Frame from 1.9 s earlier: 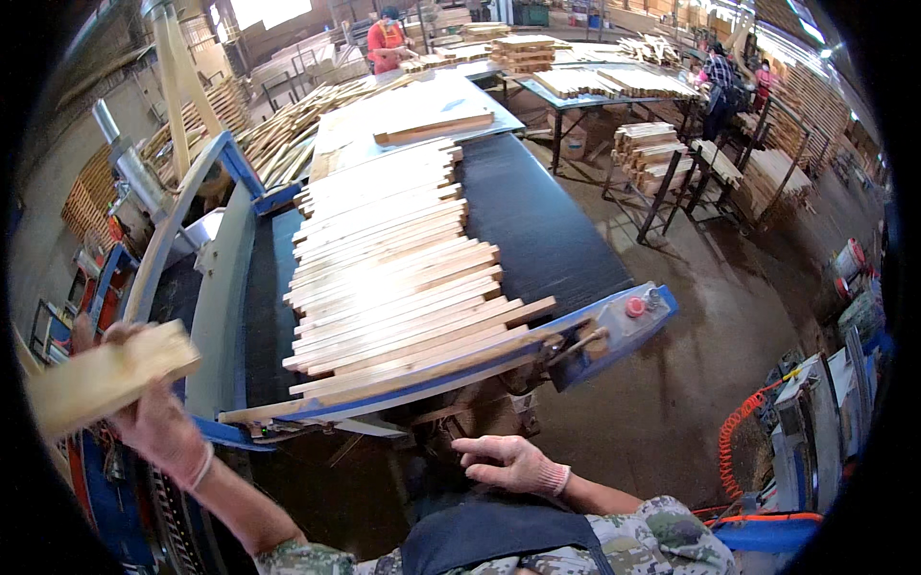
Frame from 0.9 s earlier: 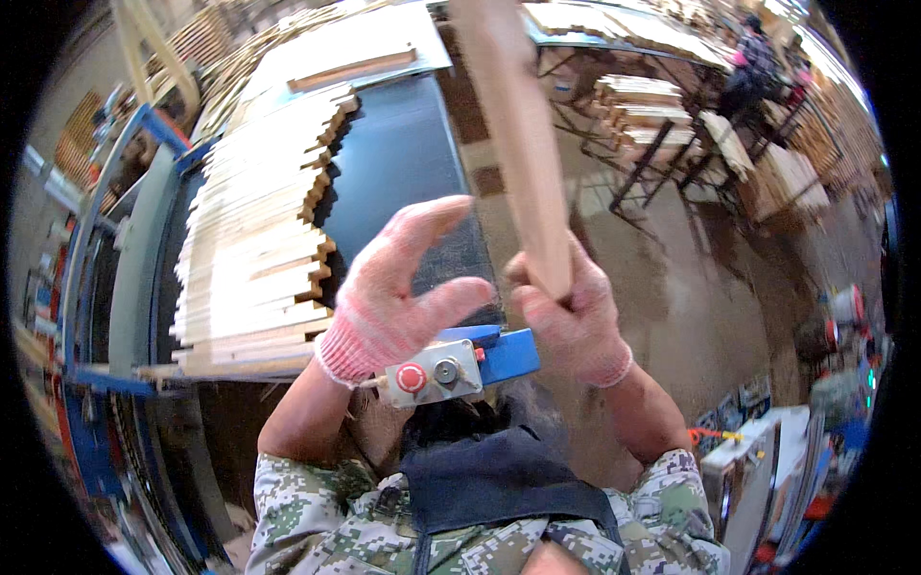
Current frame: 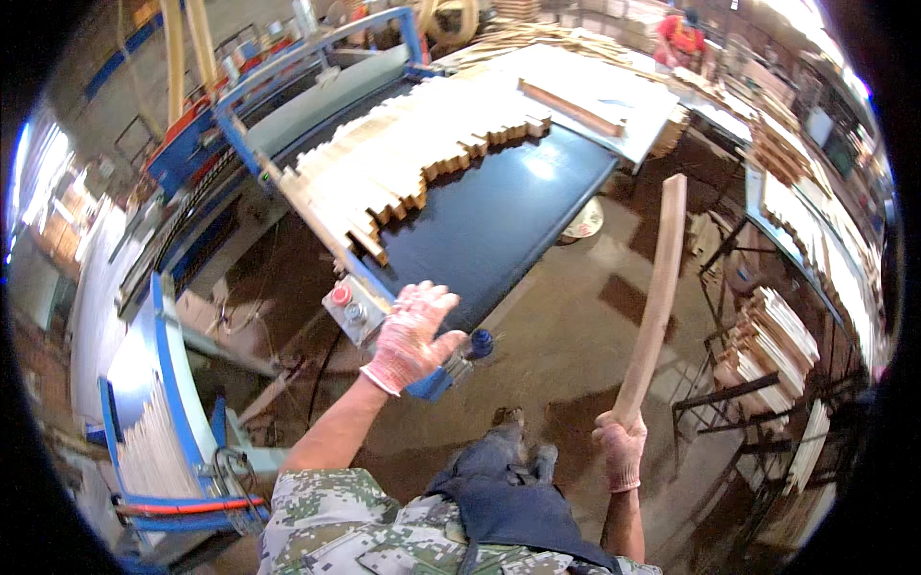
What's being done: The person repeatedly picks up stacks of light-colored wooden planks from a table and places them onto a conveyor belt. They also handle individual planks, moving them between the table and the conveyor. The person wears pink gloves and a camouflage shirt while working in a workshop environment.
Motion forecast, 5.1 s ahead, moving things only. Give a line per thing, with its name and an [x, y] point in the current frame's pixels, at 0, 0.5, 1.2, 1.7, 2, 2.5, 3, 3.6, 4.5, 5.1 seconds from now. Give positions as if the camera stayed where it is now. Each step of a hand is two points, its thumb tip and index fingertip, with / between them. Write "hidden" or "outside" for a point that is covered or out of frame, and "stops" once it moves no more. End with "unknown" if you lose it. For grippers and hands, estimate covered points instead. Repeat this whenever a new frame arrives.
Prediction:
single long wooden plank: [663, 295] [631, 224] [604, 167] [606, 155] [614, 121] [609, 91] [583, 97] [577, 105] [483, 162] [382, 240]
small bundle of pale wooden planks: [571, 106] [571, 106] [571, 106] [571, 106] [571, 106] [571, 106] [571, 106] [574, 101] [491, 154] [392, 202]
left hand: [460, 334]/[449, 297] [389, 338]/[358, 310] [401, 336]/[376, 327] [578, 225]/[571, 219] [597, 166]/[591, 163] [596, 141]/[590, 140] [592, 133]/[573, 127] [591, 131]/[567, 123] [515, 193]/[474, 201] [498, 259]/[475, 263]
right hand: [608, 421]/[612, 413] [622, 346]/[621, 338] [636, 259]/[628, 251] [651, 228]/[639, 222] [662, 175]/[649, 182] [657, 127]/[645, 137] [620, 122]/[610, 125] [589, 104]/[585, 109] [498, 182]/[494, 179] [402, 248]/[399, 253]

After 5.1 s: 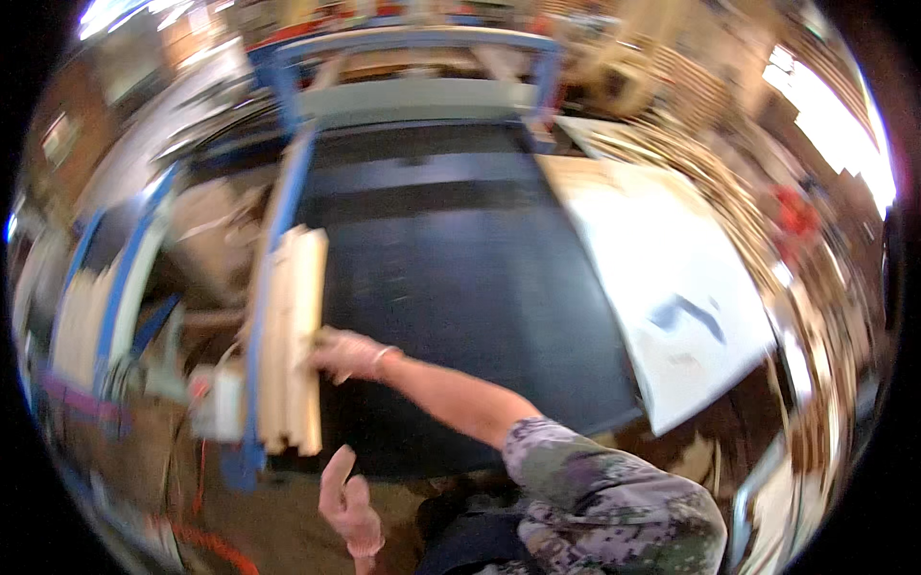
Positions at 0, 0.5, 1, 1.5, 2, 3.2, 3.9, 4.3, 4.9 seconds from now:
small bundle of pale wooden planks: [291, 338] [287, 362] stops
wide batch of pale wooden planks: [774, 504] [774, 504] [774, 504] [774, 504] [774, 504] [776, 502] [756, 510] [759, 503] [788, 479]
left hand: [359, 476]/[344, 453] [544, 418]/[550, 402] [681, 487]/[682, 477] [706, 466]/[702, 460] [735, 468]/[729, 463] [757, 476]/[759, 461] [741, 481]/[737, 466] [744, 475]/[737, 472] [767, 465]/[761, 458]
right hand: [313, 361]/[319, 355] [535, 475]/[529, 469] [632, 543]/[625, 547] [620, 546]/[612, 547] [694, 533]/[684, 541] [755, 542]/[747, 551] [714, 567]/[703, 566] [718, 553]/[712, 552] [750, 537]/[746, 537]

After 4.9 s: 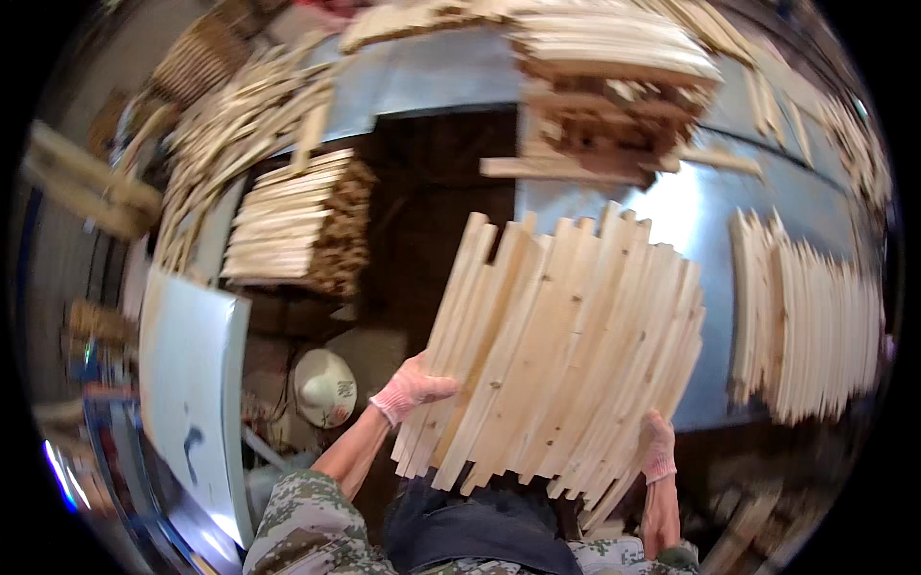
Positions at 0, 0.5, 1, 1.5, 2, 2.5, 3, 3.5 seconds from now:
wide batch of pale wooden planks: [554, 352] [244, 433] [201, 497] [191, 475] [180, 508] [195, 564] [197, 570] [204, 555]
left hand: [457, 388]/[455, 363] [251, 505]/[244, 472] [216, 536]/[226, 531] [195, 503]/[205, 512] [194, 537]/[199, 548] outside outside [204, 566]/[200, 562]
right hand: [651, 413]/[644, 410] [450, 390]/[459, 383] [217, 418]/[224, 417] [192, 401]/[193, 389] [181, 455]/[180, 442] [191, 527]/[187, 514] [198, 552]/[196, 528] outside/[236, 574]

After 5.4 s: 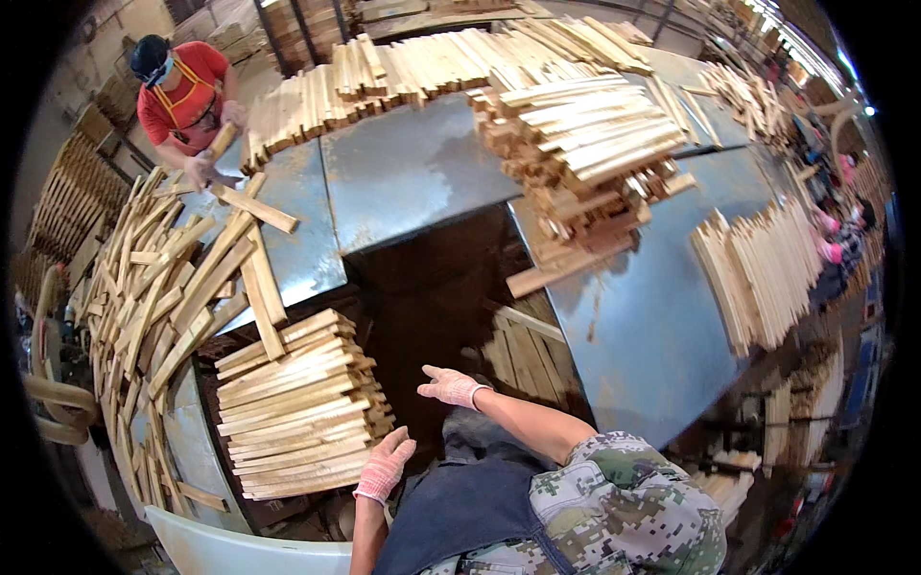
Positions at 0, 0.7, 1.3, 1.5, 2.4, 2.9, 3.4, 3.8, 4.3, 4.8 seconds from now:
pair of yellowish wooden planks: hidden [370, 55] [370, 55] [370, 55] [370, 55] [369, 70] [349, 81] [433, 23] [552, 78] [547, 80]
left hand: [413, 443]/[403, 429] [408, 299]/[404, 301] [354, 223]/[357, 234] [352, 191]/[351, 202] [349, 108]/[333, 114] [332, 133]/[328, 137] [365, 140]/[356, 138] [418, 90]/[420, 88] [517, 96]/[519, 99] [421, 100]/[416, 103]
right hand: [419, 390]/[426, 369] [477, 307]/[479, 306] [404, 191]/[414, 199] [391, 145]/[399, 149] [375, 94]/[389, 90] [381, 104]/[394, 100] [368, 131]/[374, 130] [407, 110]/[427, 93] [430, 151]/[446, 147] [418, 150]/[422, 153]

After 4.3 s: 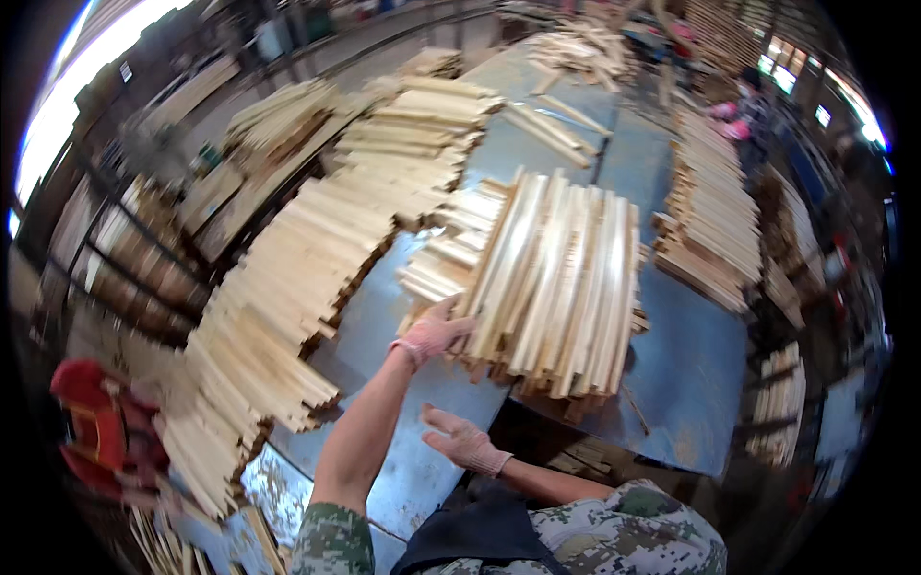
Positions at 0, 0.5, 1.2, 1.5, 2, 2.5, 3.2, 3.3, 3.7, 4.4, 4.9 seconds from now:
bundle of tan wooden strips: [266, 362] [266, 362] [281, 381] [299, 419] outside outside outside outside outside outside outside
left hand: [473, 321]/[458, 300] [353, 375]/[342, 368] [314, 410]/[302, 417] [355, 442]/[323, 452] outside outside outside outside outside outside outside
right hand: [424, 438]/[425, 409] [385, 410]/[386, 403] [316, 367]/[319, 367] [343, 404]/[344, 388] outside/[368, 565] outside outside outside outside outside outside

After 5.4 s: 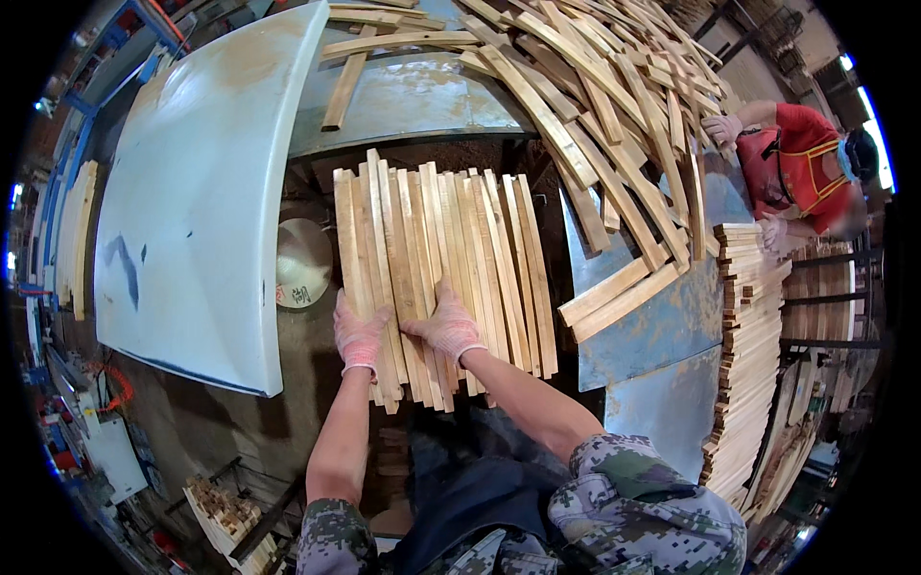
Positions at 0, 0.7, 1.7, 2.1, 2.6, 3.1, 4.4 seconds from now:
bundle of tan wooden strips: [391, 285] [392, 284] [400, 280] [402, 281] [396, 277] [451, 202] hidden
left hand: [388, 312]/[340, 290] [398, 373]/[375, 364] [395, 383]/[383, 368] [394, 317]/[334, 285] [386, 295]/[335, 261] [421, 237]/[436, 164] [681, 376]/[685, 348]
right hand: [407, 327]/[449, 276] [421, 338]/[452, 283] [486, 348]/[520, 295] [513, 351]/[535, 301] [508, 333]/[539, 301] [515, 344]/[537, 316] [683, 442]/[683, 457]

